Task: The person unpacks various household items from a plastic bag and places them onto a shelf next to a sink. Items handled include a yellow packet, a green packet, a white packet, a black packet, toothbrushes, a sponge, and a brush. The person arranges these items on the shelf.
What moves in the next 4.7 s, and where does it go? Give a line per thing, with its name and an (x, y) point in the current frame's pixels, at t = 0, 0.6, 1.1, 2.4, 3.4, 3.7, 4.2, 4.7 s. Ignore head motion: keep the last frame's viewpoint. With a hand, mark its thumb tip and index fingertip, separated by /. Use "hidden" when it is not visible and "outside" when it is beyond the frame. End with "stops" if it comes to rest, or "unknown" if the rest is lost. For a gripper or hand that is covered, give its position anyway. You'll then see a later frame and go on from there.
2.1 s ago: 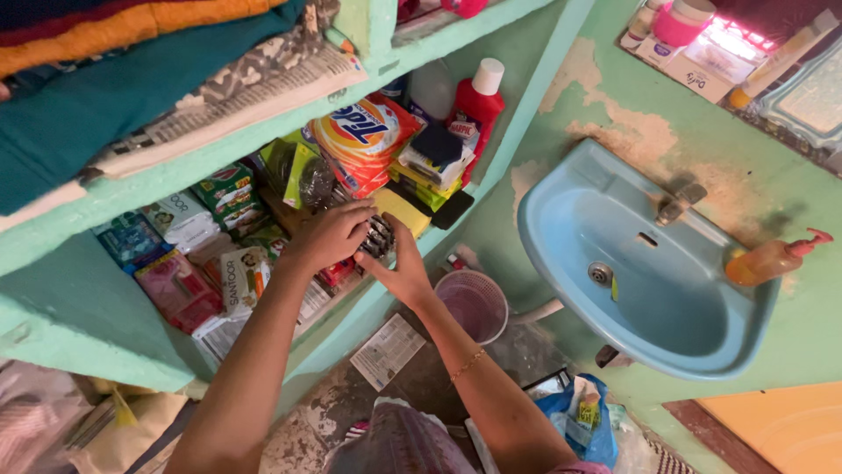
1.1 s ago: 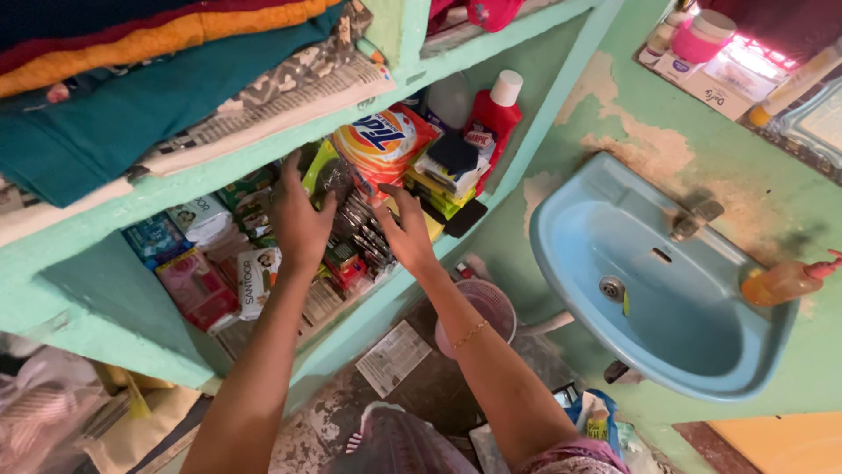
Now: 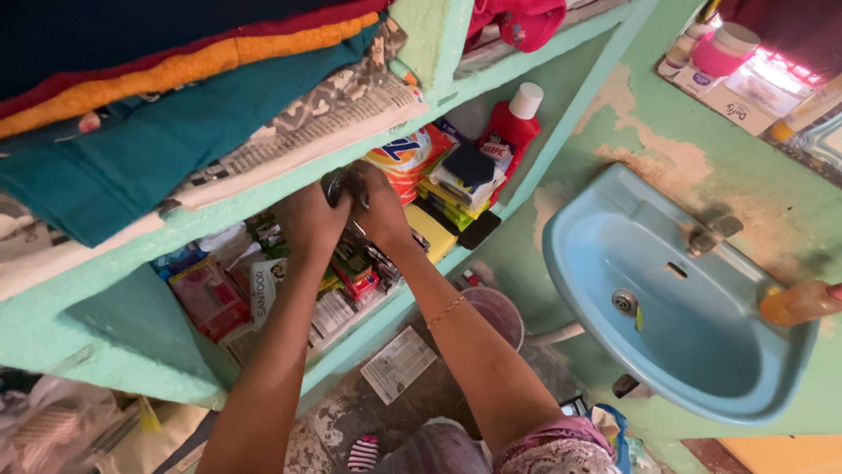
green steel scrubber pack: (337, 188) (358, 183) (365, 191) (365, 191) hidden hidden hidden hidden
blue plastic bag: (610, 432) (610, 432) (610, 432) (610, 432) (610, 432) (610, 432) (693, 412) (612, 417)
clear plastic bag: outside outside outside outside outside outside outside (628, 460)
left hand: (350, 192)/(319, 167) (369, 198)/(334, 153) (438, 213)/(427, 173) (312, 245)/(293, 233) (632, 398)/(636, 397) (600, 420)/(605, 417) (581, 406)/(615, 377) (525, 415)/(530, 412)
right hand: (349, 198)/(357, 161) (385, 205)/(388, 166) (472, 217)/(472, 189) (320, 281)/(320, 251) (624, 421)/(621, 418) (595, 443)/(595, 426) (587, 427)/(623, 434) outside

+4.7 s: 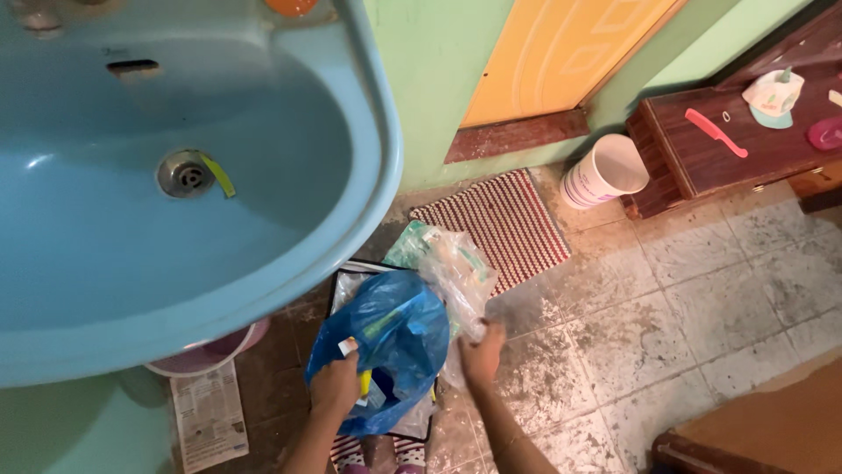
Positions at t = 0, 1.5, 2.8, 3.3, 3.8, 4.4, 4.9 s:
bunch of toothbrushes: hidden hidden (453, 369) (445, 380) (482, 335) (461, 295) (47, 460)
white tongue cleaner: hidden hidden hidden hidden (492, 332) (459, 232) outside
blue plastic bag: (379, 349) (377, 349) (373, 348) (371, 351) (369, 339) (361, 344) (361, 344)
clear plastic bag: (458, 287) (478, 286) stops
left hand: (351, 374)/(354, 360) (398, 394)/(423, 351) (346, 375)/(339, 364) (393, 383)/(379, 359) (371, 357)/(375, 348) (380, 354)/(419, 337) outside/(131, 424)
right hand: (460, 338)/(474, 323) (443, 380)/(453, 363) (433, 367)/(440, 369) (430, 372)/(430, 376) (484, 355)/(481, 351) (454, 319)/(445, 316) outside/(96, 459)

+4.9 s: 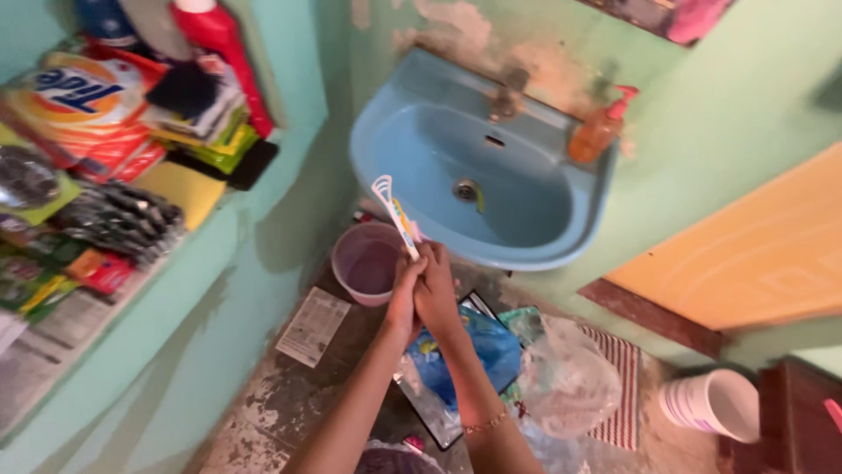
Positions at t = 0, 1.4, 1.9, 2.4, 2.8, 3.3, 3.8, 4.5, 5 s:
bunch of toothbrushes: (407, 237) (203, 185) (195, 180) (202, 170) (187, 154) (182, 146) (227, 155) stops
white tongue cleaner: (396, 215) (194, 172) (189, 159) (208, 146) (257, 143) (244, 145) hidden hidden hidden
left hand: (421, 261)/(423, 248) (225, 185)/(199, 175) (222, 177)/(203, 169) (229, 185)/(209, 170) (206, 179)/(191, 157) (195, 176)/(182, 155) (222, 170)/(222, 160) stops
right hand: (414, 266)/(411, 249) (250, 189)/(242, 187) (234, 180)/(232, 175) (237, 190)/(233, 178) (239, 173)/(249, 171) (227, 158)/(240, 166) (239, 166)/(239, 166) (254, 145)/(262, 149) (261, 144)/(254, 145)

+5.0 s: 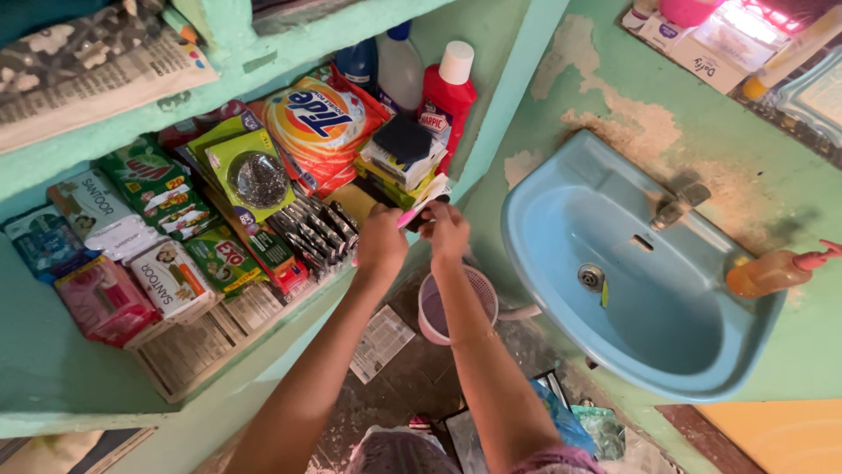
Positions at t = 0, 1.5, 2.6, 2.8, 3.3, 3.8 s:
bunch of toothbrushes: (410, 213) (419, 204) (415, 197) (415, 198) (422, 202) (445, 211)
left hand: (396, 227)/(400, 219) (401, 220)/(402, 215) (391, 231)/(403, 202) (391, 230)/(402, 200) (403, 219)/(400, 212) (427, 249)/(424, 216)
right hand: (437, 207)/(428, 204) (420, 209)/(422, 214) (424, 200)/(439, 193) (423, 204)/(437, 199) (422, 211)/(435, 207) (435, 211)/(447, 209)

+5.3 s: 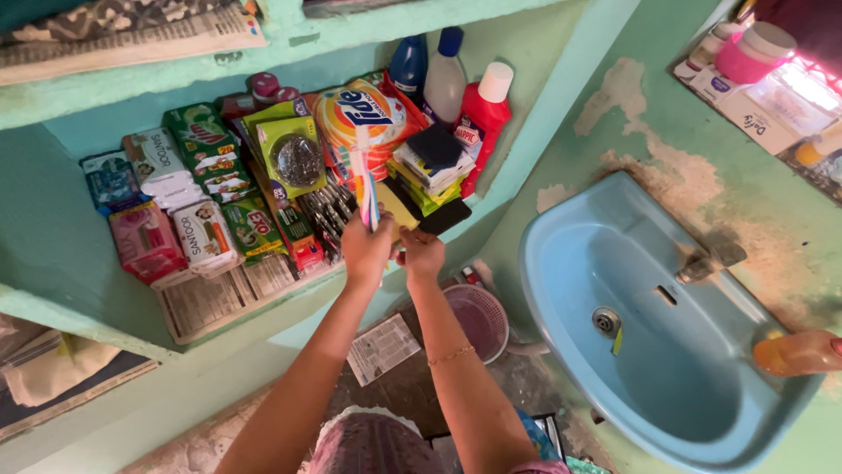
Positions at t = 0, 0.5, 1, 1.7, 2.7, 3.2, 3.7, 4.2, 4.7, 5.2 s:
bunch of toothbrushes: (367, 200) (392, 198) (389, 186) (379, 180) (404, 196) (392, 195) (376, 191) (372, 190) stops
white tongue cleaner: hidden hidden hidden hidden (395, 176) (384, 189) (354, 190) (349, 190) stops
yellow sponge: (396, 211) (380, 202) (376, 196) (427, 148) (433, 139) (433, 139) (433, 139) (433, 139) (433, 139) (424, 147)
black scrub pad: (445, 219) (445, 219) (445, 219) (445, 219) (445, 219) (445, 219) (445, 219) (438, 211) (424, 218) (408, 227)
stack of scrub pad packets: (430, 167) (430, 167) (430, 167) (430, 167) (430, 167) (430, 167) (430, 167) (430, 167) (419, 170) (409, 179)
left hand: (388, 216)/(382, 210) (413, 212)/(412, 214) (408, 199)/(405, 203) (401, 195)/(396, 199) (414, 209)/(398, 204) (398, 205)/(391, 195) (385, 200)/(373, 197) (382, 201)/(374, 197) stops
right hand: (403, 227)/(403, 237) (410, 230)/(407, 227) (409, 221)/(406, 218) (451, 166)/(459, 170) (418, 199)/(406, 208) (411, 202)/(402, 198) (439, 218)/(442, 211) (442, 213)/(454, 202) (422, 219)/(434, 208) (471, 151)/(447, 149)

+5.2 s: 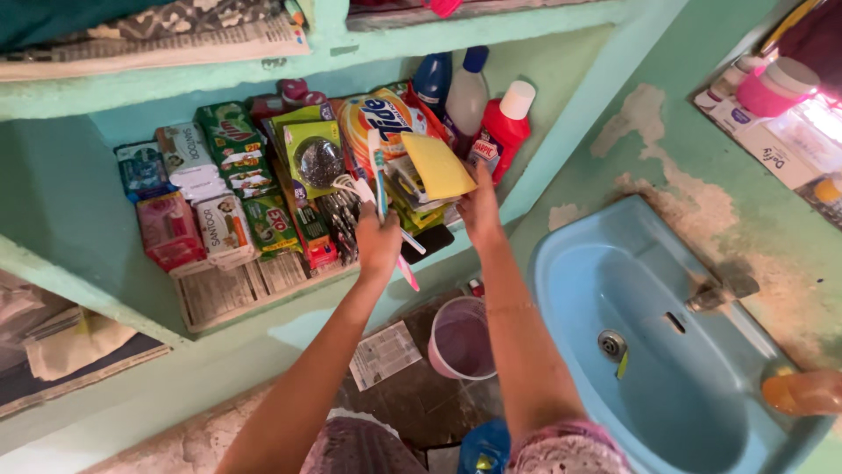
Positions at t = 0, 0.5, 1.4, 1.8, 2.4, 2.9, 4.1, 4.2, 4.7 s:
bunch of toothbrushes: (380, 200) (346, 177) (358, 171) (352, 167) (481, 207) (462, 256) (465, 254) (465, 264) (465, 274)
white tongue cleaner: (362, 198) (322, 164) (335, 157) (327, 153) (471, 186) (456, 202) (463, 203) stops
yellow sponge: (437, 166) (387, 170) (398, 162) stops
stack of scrub pad packets: (421, 200) (399, 209) (400, 203) stops
left hand: (390, 211)/(383, 208) (359, 183)/(352, 179) (367, 179)/(360, 175) (361, 174)/(352, 176) (479, 220)/(473, 198) (468, 262)/(456, 258) (476, 266)/(464, 259) (474, 271)/(462, 265) (472, 270)/(457, 265)
right hand: (484, 168)/(460, 165) (428, 164)/(414, 164) (428, 188)/(416, 185) (461, 170)/(442, 163) (482, 236)/(475, 240) (471, 226)/(471, 228) (470, 227)/(465, 212) (466, 227)/(458, 212) (478, 225)/(477, 216)

